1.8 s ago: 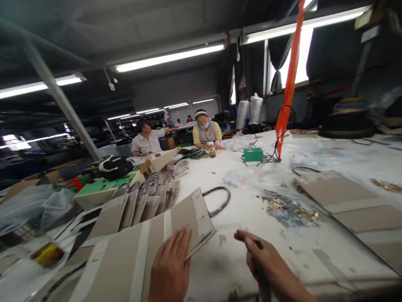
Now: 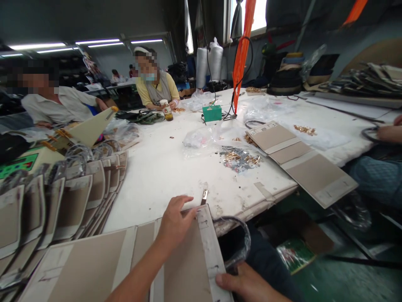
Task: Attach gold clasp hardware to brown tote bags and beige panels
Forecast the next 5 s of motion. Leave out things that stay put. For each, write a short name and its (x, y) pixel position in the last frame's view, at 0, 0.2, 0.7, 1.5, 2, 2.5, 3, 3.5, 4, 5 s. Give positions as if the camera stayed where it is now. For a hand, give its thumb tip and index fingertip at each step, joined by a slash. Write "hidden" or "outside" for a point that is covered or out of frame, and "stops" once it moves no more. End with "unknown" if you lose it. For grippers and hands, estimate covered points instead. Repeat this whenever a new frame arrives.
beige bag panel with handles: (129, 268) (125, 272) (120, 286) (141, 251) (140, 246) (133, 265) (117, 290) (118, 291) (131, 266) (125, 282)
small dark hand tool: hidden hidden (215, 227) (210, 228) (204, 226) (254, 173) (240, 182) (203, 208) (203, 205) (234, 170)
left hand: (195, 210)/(194, 202) (193, 232)/(196, 217) (197, 235)/(199, 216) (195, 230)/(198, 213) (194, 228)/(197, 213) (195, 230)/(197, 213) stops
right hand: (221, 280)/(206, 268) (224, 291)/(228, 298) (209, 224)/(205, 214) (208, 224)/(204, 218) (207, 228)/(204, 222) (249, 176)/(248, 173) (234, 187)/(233, 189) (202, 216)/(198, 218) (201, 215)/(198, 213) (228, 177)/(228, 178)

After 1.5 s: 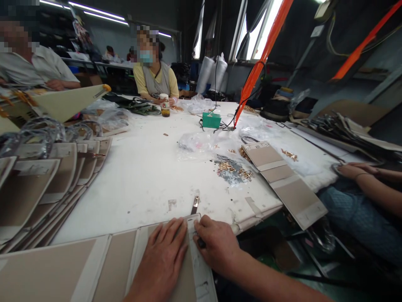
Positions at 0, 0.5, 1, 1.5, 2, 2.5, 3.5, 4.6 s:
beige bag panel with handles: (113, 268) (113, 262) (97, 288) outside outside (92, 290) outside outside
small dark hand tool: (200, 242) (195, 240) (248, 189) (237, 195) (197, 219) (196, 216) (232, 182) (208, 256)
right hand: (199, 238)/(195, 231) (198, 243)/(194, 235) (244, 190)/(242, 187) (230, 200)/(228, 202) (194, 228)/(189, 231) (193, 226)/(189, 225) (225, 188)/(224, 190) (201, 262)/(199, 260)

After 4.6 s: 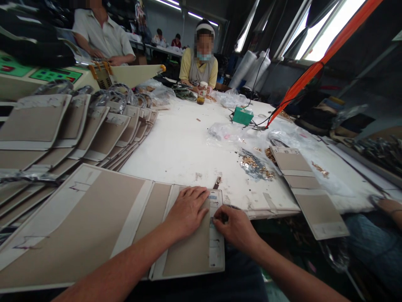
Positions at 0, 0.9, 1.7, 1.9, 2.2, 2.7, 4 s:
small dark hand tool: (224, 218) (215, 182) (213, 189) (214, 193) (219, 195) (220, 199) (221, 215)
left hand: (207, 209)/(211, 193) (207, 209)/(211, 192) (207, 210)/(210, 193) (207, 209)/(210, 192) (212, 239)/(213, 205) (198, 276)/(218, 228) (208, 272)/(218, 226)
right hand: (217, 221)/(216, 219) (217, 167)/(222, 186) (217, 169)/(223, 190) (222, 170)/(225, 190) (219, 174)/(222, 194) (220, 175)/(223, 196) (223, 187)/(226, 209)

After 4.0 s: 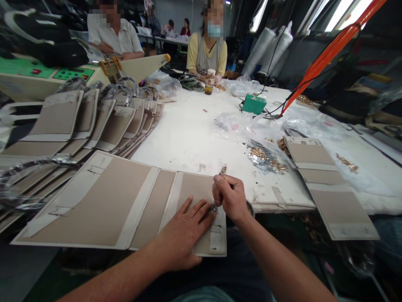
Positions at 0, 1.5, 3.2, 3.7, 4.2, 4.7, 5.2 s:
beige bag panel with handles: (135, 206) (133, 212) (127, 226) (248, 278) outside (248, 233) (256, 230)
small dark hand tool: (215, 204) hidden hidden hidden hidden hidden (222, 186)
left hand: (204, 256)/(217, 215) (193, 245)/(216, 221) unknown
right hand: (219, 176)/(223, 198) (294, 258)/(281, 286) unknown

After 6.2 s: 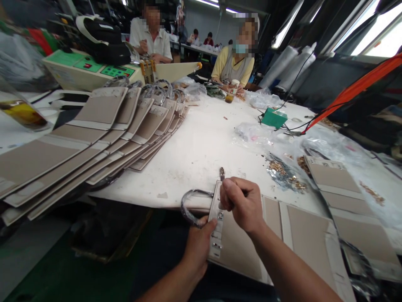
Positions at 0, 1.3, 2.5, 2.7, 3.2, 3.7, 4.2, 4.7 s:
beige bag panel with handles: (280, 243) (291, 244) (276, 238) (276, 238) (268, 231) (273, 238) (275, 240) (278, 239)
small dark hand tool: (222, 210) (233, 187) (227, 197) (229, 196) (260, 185) (286, 176) (236, 186) (233, 186)
left hand: (220, 219)/(221, 217) (218, 209)/(216, 188) (221, 199)/(224, 186) (221, 200)/(224, 186) (218, 200)/(221, 184) (218, 203)/(222, 185) stops
right hand: (221, 182)/(228, 207) (232, 189)/(230, 190) (228, 202)/(226, 194) (229, 198)/(227, 193) (283, 179)/(280, 177) (280, 177)/(277, 178) (229, 190)/(225, 192) (229, 190)/(227, 188)

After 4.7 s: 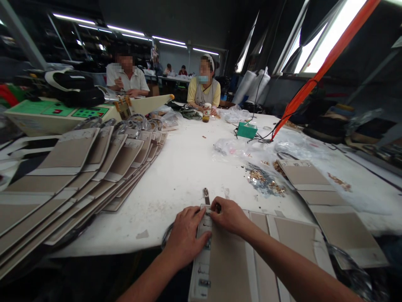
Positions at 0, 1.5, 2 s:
beige bag panel with handles: (267, 258) (264, 253) (262, 252)
small dark hand tool: (217, 208) (214, 207) (203, 208)
left hand: (206, 231)/(207, 209) (207, 212)/(201, 212) (205, 211)/(202, 214)
right hand: (214, 213)/(212, 211) (215, 182)/(221, 199) (205, 184)/(212, 202)

